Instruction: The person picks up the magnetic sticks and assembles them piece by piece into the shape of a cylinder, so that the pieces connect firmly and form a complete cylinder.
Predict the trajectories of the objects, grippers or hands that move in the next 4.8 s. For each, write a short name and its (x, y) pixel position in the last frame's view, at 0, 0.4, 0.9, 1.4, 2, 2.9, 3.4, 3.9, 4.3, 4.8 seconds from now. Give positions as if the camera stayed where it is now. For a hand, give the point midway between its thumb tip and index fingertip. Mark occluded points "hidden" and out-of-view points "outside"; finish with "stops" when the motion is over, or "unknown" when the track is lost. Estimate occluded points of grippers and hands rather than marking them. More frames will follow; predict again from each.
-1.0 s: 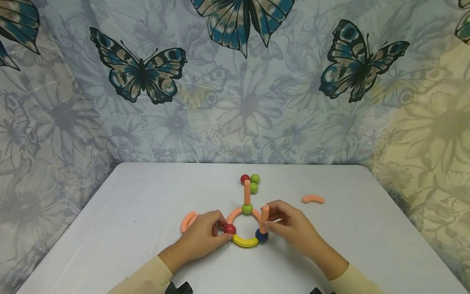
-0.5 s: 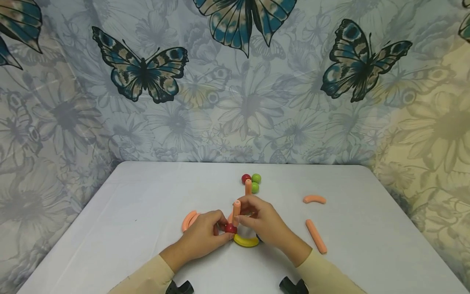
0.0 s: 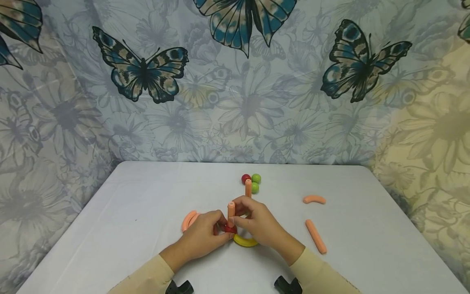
straight peach magnetic stick: (316, 236) (316, 236) (316, 236) (316, 236) (316, 236) (312, 226) (294, 222) (270, 219) (265, 219) (265, 219)
right hand: (235, 214) (240, 212) (275, 204) (323, 198) (318, 209) (314, 215) (301, 217) (278, 217) (270, 219) (271, 217)

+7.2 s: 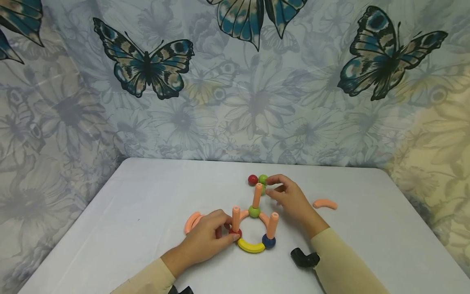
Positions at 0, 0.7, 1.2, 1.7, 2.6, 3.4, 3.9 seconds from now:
green magnetic ball: (262, 189) (264, 190) (266, 181) (263, 178) (260, 180) stops
right hand: (272, 187) (266, 192) (269, 180) (268, 178) (269, 173) (274, 177) (272, 183)

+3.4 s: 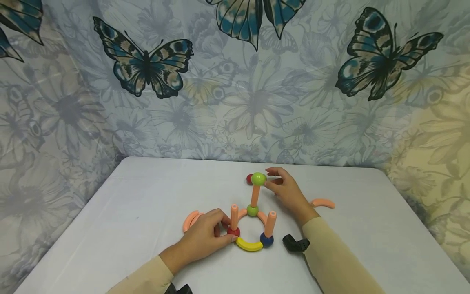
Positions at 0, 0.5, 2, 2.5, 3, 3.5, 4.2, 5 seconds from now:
green magnetic ball: hidden (266, 182) (287, 176) (263, 188) (240, 199) (236, 202) stops
right hand: (272, 176) (270, 182) (293, 177) (268, 190) (243, 203) (240, 205) (243, 202) (286, 167)

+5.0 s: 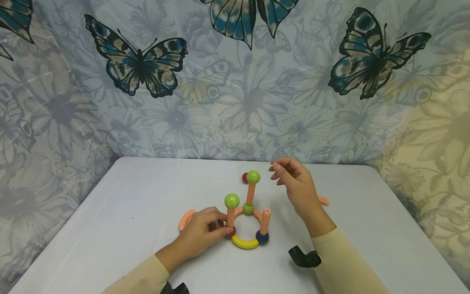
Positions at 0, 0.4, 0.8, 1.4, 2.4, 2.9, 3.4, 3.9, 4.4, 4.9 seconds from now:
red magnetic ball: (245, 177) (245, 177) (245, 177) (247, 180) (282, 176) (286, 185) (271, 206) stops
left hand: (238, 228) (238, 228) (237, 228) (238, 227) (239, 228) (239, 228) (238, 228) (238, 229) (237, 225) (203, 192)
right hand: (280, 165) (271, 171) (260, 173) (253, 181) (286, 176) (289, 185) (277, 208) (274, 210) (270, 227) (277, 228)

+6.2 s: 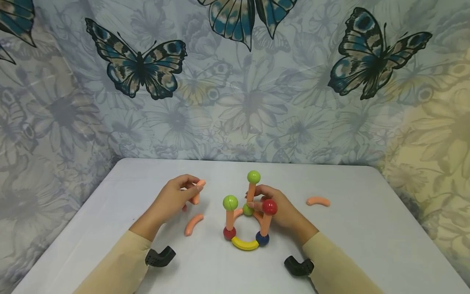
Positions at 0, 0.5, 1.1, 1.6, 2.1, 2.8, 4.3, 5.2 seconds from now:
curved peach magnetic stick: (197, 190) (229, 183) stops
curved peach magnetic stick: (192, 223) (192, 223) (192, 223) (192, 223) (192, 223) (192, 223) (207, 225) (243, 221)
left hand: (209, 185) (239, 182) (243, 183) (245, 193) (244, 189) (230, 186) (214, 225) (250, 223)
right hand: (254, 201) (252, 202) (252, 202) (253, 202) (253, 203) (262, 201) (271, 236) (271, 237)

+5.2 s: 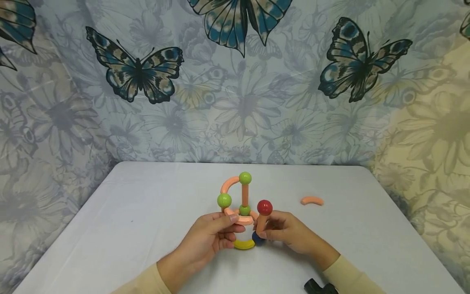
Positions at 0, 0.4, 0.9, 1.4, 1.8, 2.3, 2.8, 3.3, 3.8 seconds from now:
left hand: (246, 220) (245, 215) (234, 212) (239, 173) (247, 178) (248, 181) (237, 184) (231, 221) (237, 233)
right hand: (266, 234) (266, 234) (265, 236) (262, 233) (263, 234) (262, 233) (272, 222) (308, 190) (310, 196)

